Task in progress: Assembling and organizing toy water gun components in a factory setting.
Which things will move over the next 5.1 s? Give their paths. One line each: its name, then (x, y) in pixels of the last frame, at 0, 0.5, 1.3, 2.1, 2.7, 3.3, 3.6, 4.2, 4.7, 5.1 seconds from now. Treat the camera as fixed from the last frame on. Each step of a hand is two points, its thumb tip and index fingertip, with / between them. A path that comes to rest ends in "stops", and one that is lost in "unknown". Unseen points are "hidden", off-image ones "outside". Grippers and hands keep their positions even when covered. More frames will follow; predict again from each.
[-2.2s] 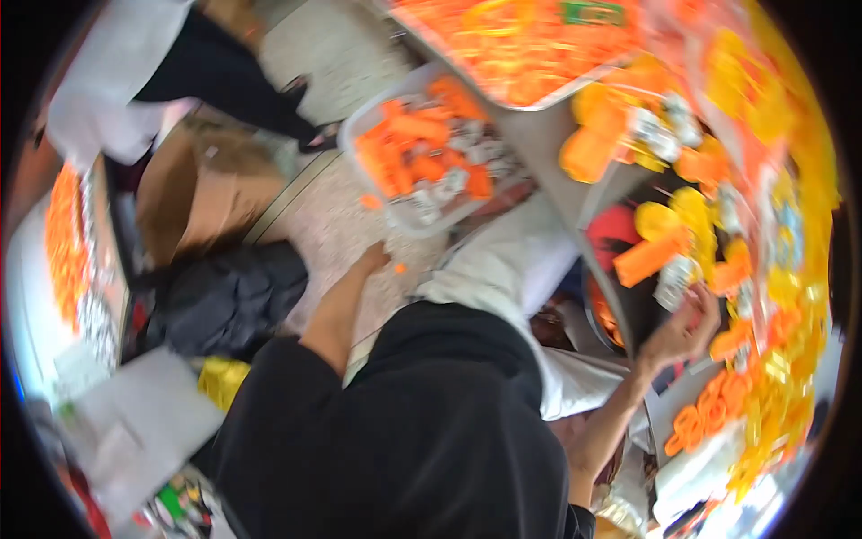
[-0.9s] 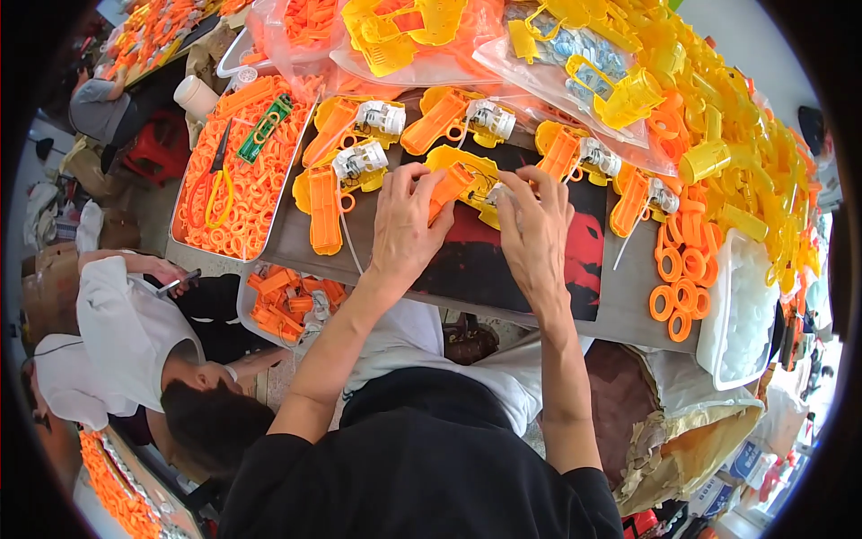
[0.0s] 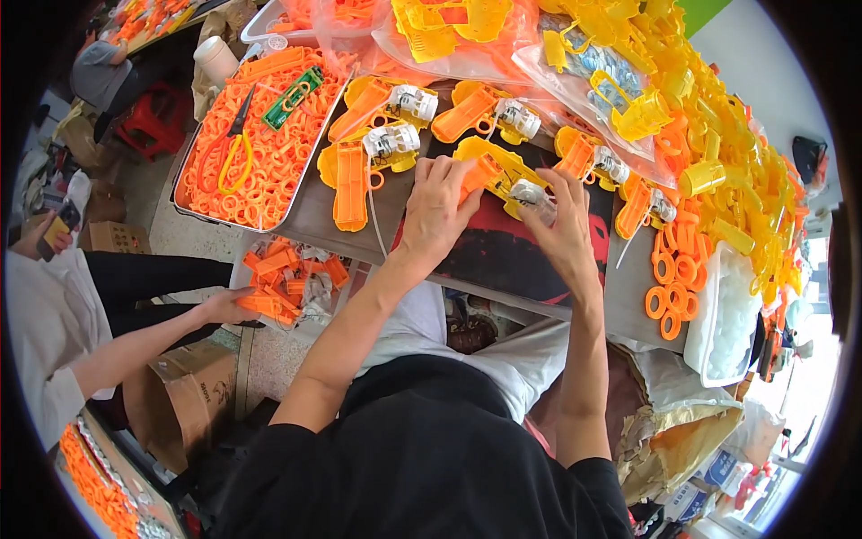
yellow toy gun shell half: (504, 170) (508, 173) (501, 184) (506, 198) (504, 198) (504, 198) (503, 198) (503, 200) (507, 198) (511, 198)
orange toy gun grip insert: (478, 177) (480, 169) (478, 177) (460, 198) (445, 215) (440, 228) (443, 230) (439, 232) (435, 218) (448, 214)
white motor and pump unit: (532, 198) (543, 184) (541, 186) (537, 189) (504, 173) (507, 180) (506, 173) (506, 178) (493, 168) (518, 180)
left hand: (477, 194)/(476, 163) (481, 184)/(476, 155) (473, 198)/(477, 181) (494, 188)/(478, 186) (482, 190)/(505, 155) (494, 191)/(505, 161) (497, 186)/(505, 156) (494, 188)/(502, 157) (487, 190)/(498, 154) (488, 183)/(510, 154)
right hand: (530, 202)/(535, 175) (532, 200)/(546, 188) (531, 191)/(537, 192) (527, 190)/(528, 188) (512, 213)/(528, 189) (497, 210)/(500, 201) (504, 202)/(508, 198) (503, 234)/(500, 196) (495, 232)/(529, 172) (501, 221)/(543, 158)

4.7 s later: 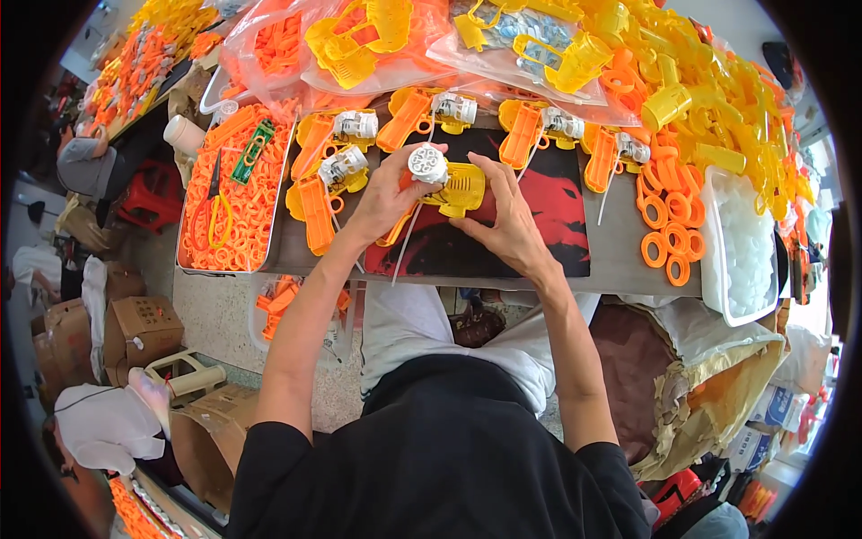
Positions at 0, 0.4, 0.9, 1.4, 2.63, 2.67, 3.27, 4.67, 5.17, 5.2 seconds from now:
yellow toy gun shell half: (457, 187) (457, 187) (452, 190) (454, 193) (454, 200) (454, 200) (462, 210) (461, 196) (440, 187) (440, 187)
orange toy gun grip insert: (395, 225) (401, 218) (397, 221) (395, 227) (430, 198) (431, 198) (436, 196) hidden (420, 223) (420, 223)
white motor and pump unit: (427, 164) (446, 167) (461, 167) (462, 171) (461, 185) (462, 185) (461, 186) (479, 187) stops
left hand: (439, 186)/(439, 149) (434, 179)/(448, 146) (436, 183)/(459, 150) (448, 192)/(462, 151) (445, 208)/(443, 187) (445, 208)/(444, 188) (444, 211)/(460, 190) (444, 204)/(443, 179) (279, 194)/(270, 168) (281, 190)/(272, 164)
right hand: (458, 223)/(471, 156) (457, 211)/(478, 140) (453, 206)/(481, 137) (456, 210)/(480, 148) (465, 192)/(473, 177) (467, 192)/(474, 178) (472, 212)/(472, 189) (504, 161)/(500, 150) (518, 189)/(515, 181) (519, 191)/(517, 182)

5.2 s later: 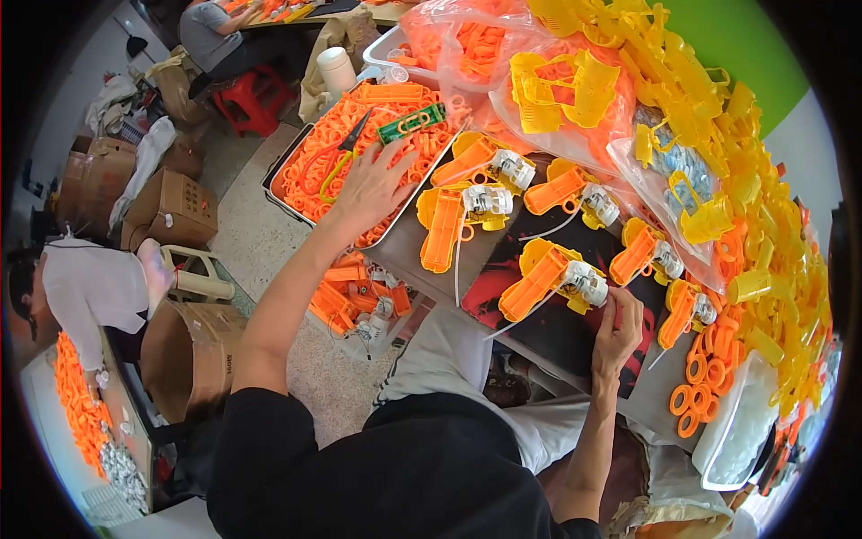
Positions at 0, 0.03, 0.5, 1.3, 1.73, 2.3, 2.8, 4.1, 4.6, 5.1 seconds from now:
yellow toy gun shell half: (560, 271) (560, 271) (560, 271) (560, 271) (560, 271) (560, 271) (560, 268) (549, 264) (645, 362) (678, 340)
orange toy gun grip insert: (532, 286) (532, 286) (532, 286) (532, 286) (532, 286) (532, 286) (532, 283) (523, 272) (628, 382) (667, 359)
white motor and pump unit: (585, 283) (585, 283) (585, 283) (585, 283) (585, 283) (585, 283) (579, 277) (559, 271) (669, 394) (703, 365)
small orange trigger ring: hidden hidden hidden hidden (640, 325) (596, 321) (555, 302) (531, 294) (601, 322) (657, 345)
left hand: (406, 183)/(412, 155) (410, 181)/(414, 152) (405, 165)/(399, 154) (661, 310)/(660, 295) (676, 292)/(681, 285) (547, 282)/(547, 265) (545, 272)/(542, 261) (524, 297)/(547, 259) (647, 339)/(664, 324) (642, 334)/(671, 316)
right hand: (611, 299)/(614, 292) (612, 301)/(614, 293) (613, 304)/(618, 296) (663, 339)/(675, 325) (659, 340)/(666, 333) (585, 329)/(597, 324) (549, 316)/(564, 300) (555, 287)/(576, 262) (629, 373)/(655, 360) (674, 344)/(691, 337)

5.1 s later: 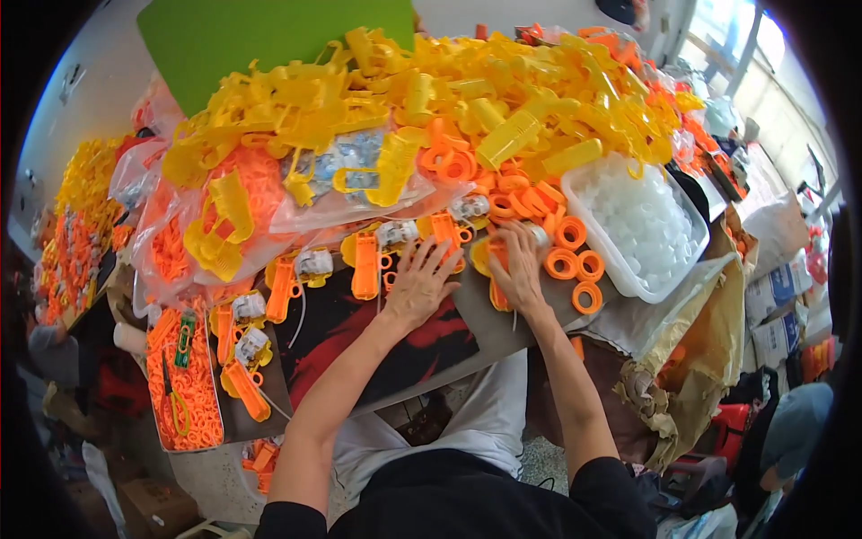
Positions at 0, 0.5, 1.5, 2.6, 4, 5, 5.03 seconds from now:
yellow toy gun shell half: (488, 253) (490, 235) stops
white motor and pump unit: (533, 237) (512, 217) stops
small orange trigger ring: (455, 289) (514, 249) (514, 249) (514, 249) hidden hidden hidden
yellow toy gun shell half: hidden hidden hidden (297, 177) (318, 336) (297, 333) (297, 333)
left hand: (455, 286)/(458, 250) (449, 277)/(454, 241) (448, 286)/(457, 249) (358, 166)/(361, 152) (312, 412)/(315, 395) (263, 458)/(259, 451) (264, 463)/(260, 457)
right hand: (489, 259)/(497, 237) (564, 350)/(577, 340) (520, 258)/(546, 227) (457, 281)/(447, 270) (346, 324)/(328, 315) (349, 322)/(334, 320) (348, 324)/(332, 321)

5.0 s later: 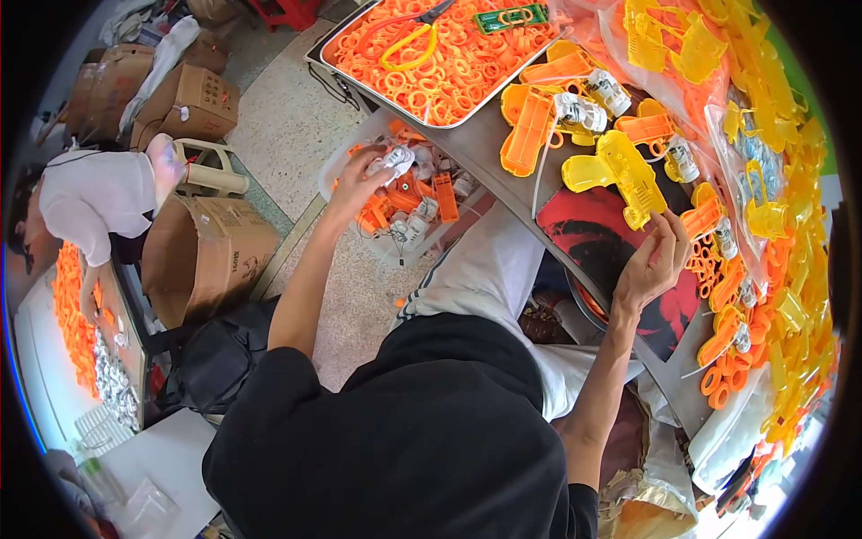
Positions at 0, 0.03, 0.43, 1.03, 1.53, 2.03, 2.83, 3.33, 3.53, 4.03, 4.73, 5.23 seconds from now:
yellow toy gun shell half: (620, 168) (620, 168) (620, 168) (620, 168) (619, 177) (623, 210) (648, 222) (634, 204) stops
white motor and pump unit: (395, 163) (393, 166) (452, 230) (586, 381) (708, 400) (628, 279) (630, 290) (615, 250) (615, 250) (615, 250) (615, 250) (629, 242)
orange toy gun grip insert: hidden hidden (499, 281) hidden hidden (702, 310) (705, 313) (705, 313) (705, 313) (694, 304) (646, 208) (630, 204)
left hand: (394, 170)/(391, 159) (390, 175)/(386, 163) (457, 242)/(463, 209) (606, 354)/(628, 323) (609, 158)/(623, 139) (615, 202)/(629, 185) (635, 211)/(654, 203) (620, 197)/(634, 179) (619, 215)/(622, 203) (626, 214)/(625, 206) (612, 217)/(625, 182) (597, 216)/(615, 182)
right hand: (656, 230)/(656, 214) (656, 230)/(656, 214) (498, 236)/(510, 201) (596, 337)/(587, 328) (732, 340)/(727, 332) (639, 245)/(638, 244) (640, 251)/(643, 257) (625, 226)/(632, 233) (668, 253)/(676, 249) (679, 322)/(699, 307) (623, 274)/(648, 264) (634, 234)/(654, 248)

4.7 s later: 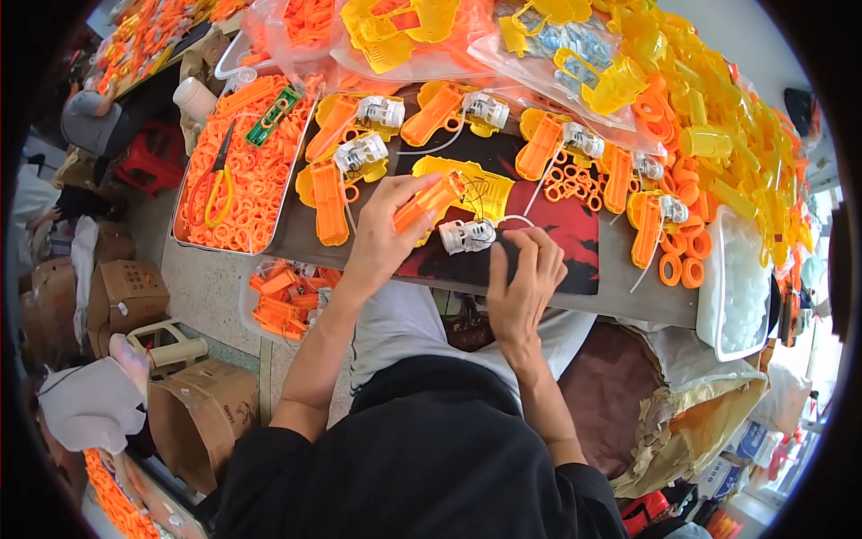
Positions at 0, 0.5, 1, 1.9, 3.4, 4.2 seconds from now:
yellow toy gun shell half: (469, 186) (469, 186) (462, 182) (463, 185) (475, 194) (483, 210)
white motor and pump unit: (467, 237) (476, 223) (489, 221) (488, 231) (515, 207) (499, 183)
orange toy gun grip insert: (430, 202) (428, 204) (437, 196) (432, 194) (454, 197) hidden
left hand: (438, 218)/(433, 179) (437, 222)/(429, 184) (445, 211)/(434, 180) (441, 209)/(430, 182) (472, 210)/(466, 190) (485, 199)/(498, 164)
right hand: (485, 255)/(499, 232) (474, 214)/(506, 209) (479, 192)/(476, 175) (484, 197)/(477, 175) (513, 223)/(514, 187) (530, 180)/(529, 172)

